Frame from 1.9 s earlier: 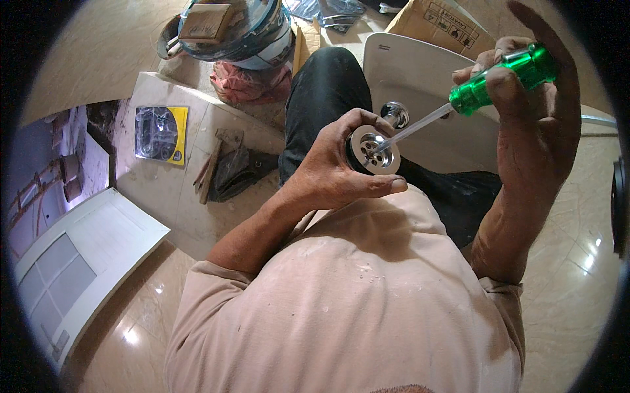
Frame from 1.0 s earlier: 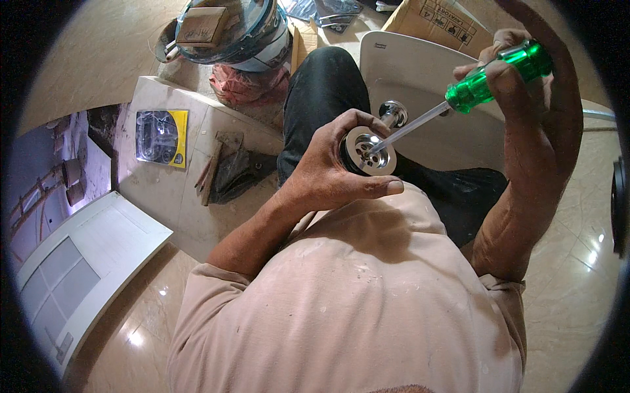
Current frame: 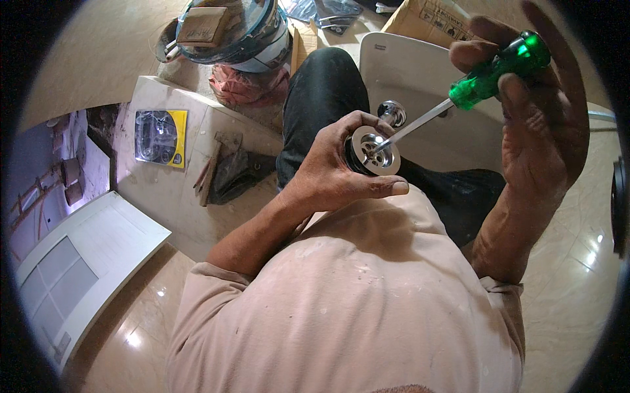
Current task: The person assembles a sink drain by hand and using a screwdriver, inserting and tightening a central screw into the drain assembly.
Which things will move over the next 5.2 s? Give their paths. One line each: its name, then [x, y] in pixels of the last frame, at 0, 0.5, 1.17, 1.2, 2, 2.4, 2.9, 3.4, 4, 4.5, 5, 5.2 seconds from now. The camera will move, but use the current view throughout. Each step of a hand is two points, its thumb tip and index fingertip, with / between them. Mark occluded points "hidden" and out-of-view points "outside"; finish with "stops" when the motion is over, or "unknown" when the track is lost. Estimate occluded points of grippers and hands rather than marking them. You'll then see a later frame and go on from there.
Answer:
green-handled screwdriver: [467, 92] [472, 101] [476, 107] [475, 108] [472, 96] [474, 100] [474, 86] [478, 86] [481, 92] [482, 103] [487, 109] [483, 109]
chrome sink drain assembly: [373, 153] [374, 155] [384, 149] [383, 150] [374, 160] [377, 159] [382, 147] [392, 142] [384, 146] [385, 154] stops
left hand: [404, 193]/[388, 135] [406, 196]/[394, 135] [414, 192]/[400, 136] [413, 194]/[399, 136] [405, 202]/[392, 138] [407, 197]/[391, 131] [414, 190]/[396, 130] [424, 179]/[404, 125] [416, 186]/[401, 126] [415, 196]/[402, 132] [414, 195]/[399, 137] [410, 199]/[404, 134]
right hand: [525, 82]/[521, 12] [511, 76]/[514, 10] [525, 84]/[527, 23] [529, 86]/[525, 22] [522, 87]/[525, 13] [518, 87]/[526, 18] [512, 63]/[508, 4] [503, 59]/[511, 9] [509, 84]/[519, 13] [519, 80]/[527, 13] [528, 109]/[528, 19] [522, 85]/[536, 26]

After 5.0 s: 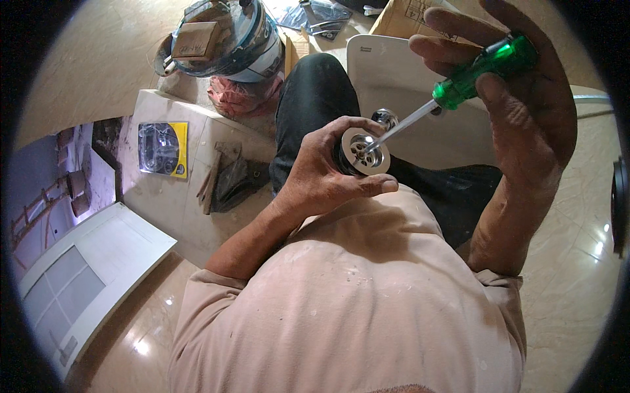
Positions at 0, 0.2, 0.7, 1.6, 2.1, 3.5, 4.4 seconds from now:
green-handled screwdriver: [450, 92] [452, 95] [456, 95] [466, 86] [463, 85] [426, 68] [426, 54]
chrome sink drain assembly: [363, 154] [367, 156] [368, 156] [378, 133] [378, 141] [354, 144] [352, 140]
left hand: [397, 191]/[381, 135] [394, 195]/[385, 132] [396, 195]/[388, 131] [417, 163]/[380, 94] [419, 177]/[381, 104] [373, 142]/[374, 108] [337, 107]/[369, 92]
right hand: [491, 83]/outside [489, 63]/outside [502, 84]/[508, 4] [502, 62]/[500, 21] [489, 61]/[509, 14] [440, 27]/outside [451, 14]/outside

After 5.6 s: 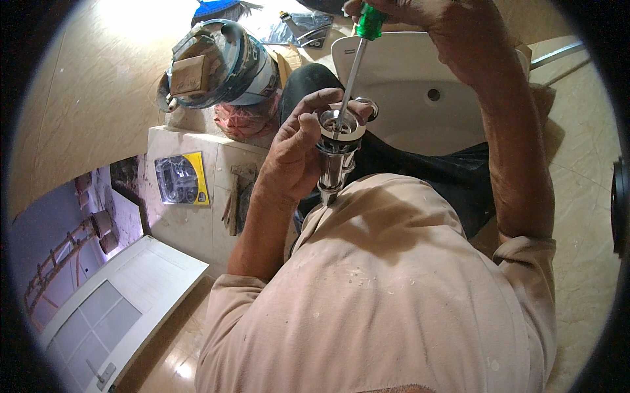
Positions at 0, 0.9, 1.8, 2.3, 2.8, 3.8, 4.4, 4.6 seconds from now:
green-handled screwdriver: [362, 44] [349, 47] [352, 52] [352, 53] [369, 54] [371, 59] stops
left hand: [305, 114]/[341, 91] [301, 115]/[327, 100] [314, 123]/[341, 108] [334, 163]/[342, 96] [348, 164]/[351, 104] [340, 153]/[349, 100] stops

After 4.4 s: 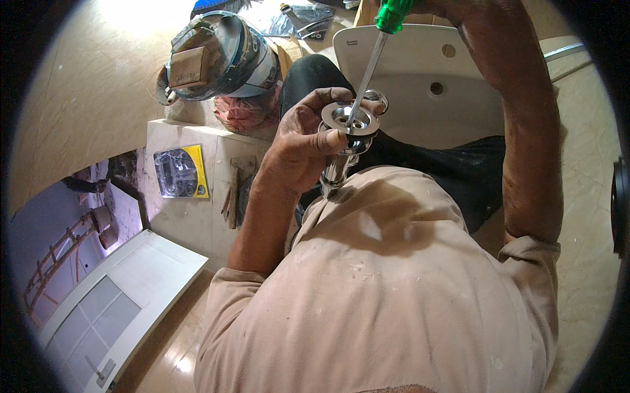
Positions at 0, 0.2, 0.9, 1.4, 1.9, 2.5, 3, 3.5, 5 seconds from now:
green-handled screwdriver: [379, 47] [379, 50] [369, 50] [390, 58] [418, 66] [424, 61] [433, 70] [434, 66] [503, 122]
chrome sink drain assembly: [346, 138] [346, 139] [346, 141] [354, 149] [356, 145] [363, 146] [363, 147] [364, 148] [384, 153]
left hand: [340, 140]/[351, 93] [341, 140]/[349, 94] [337, 147]/[350, 95] [348, 176]/[355, 106] [350, 175]/[353, 105] [355, 179]/[361, 104] [357, 177]/[361, 107] [360, 180]/[361, 106] [421, 185]/[401, 118]
right hand: outside outside outside outside [460, 36]/outside [467, 36]/outside [475, 39]/outside [492, 45]/outside [564, 113]/[557, 62]

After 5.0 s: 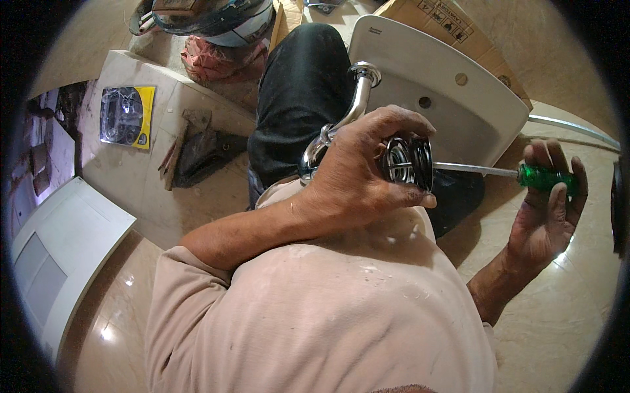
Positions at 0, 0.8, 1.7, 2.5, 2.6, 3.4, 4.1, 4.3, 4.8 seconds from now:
green-handled screwdriver: [512, 174] [534, 115] [568, 121] [552, 101] [567, 115] [529, 86] [519, 76] [534, 88] [534, 86]
chrome sink drain assembly: [399, 161] [394, 145] [384, 139] [385, 141] [384, 141] [381, 133] [381, 131] stops
left hand: [427, 206]/[429, 133] [391, 177]/[401, 105] [382, 162]/[395, 91] [384, 149]/[404, 90] [384, 146]/[402, 89] [379, 127]/[399, 78] [378, 122]/[399, 72] stops

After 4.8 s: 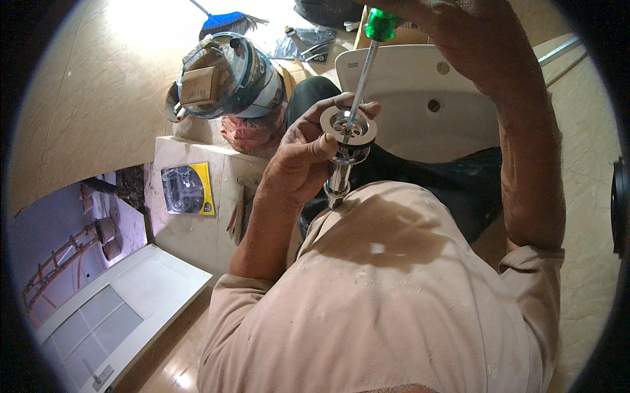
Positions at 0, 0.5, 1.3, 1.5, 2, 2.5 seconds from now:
green-handled screwdriver: [372, 51] [377, 37] [399, 27] [408, 29] [415, 36] [401, 46]
chrome sink drain assembly: [346, 144] [349, 142] [359, 135] [363, 134] [363, 139] [360, 145]
left hand: [331, 142]/[350, 96] [333, 138]/[351, 93] [346, 130]/[363, 88] [351, 131]/[369, 89] [349, 135]/[368, 93] [346, 146]/[364, 100]

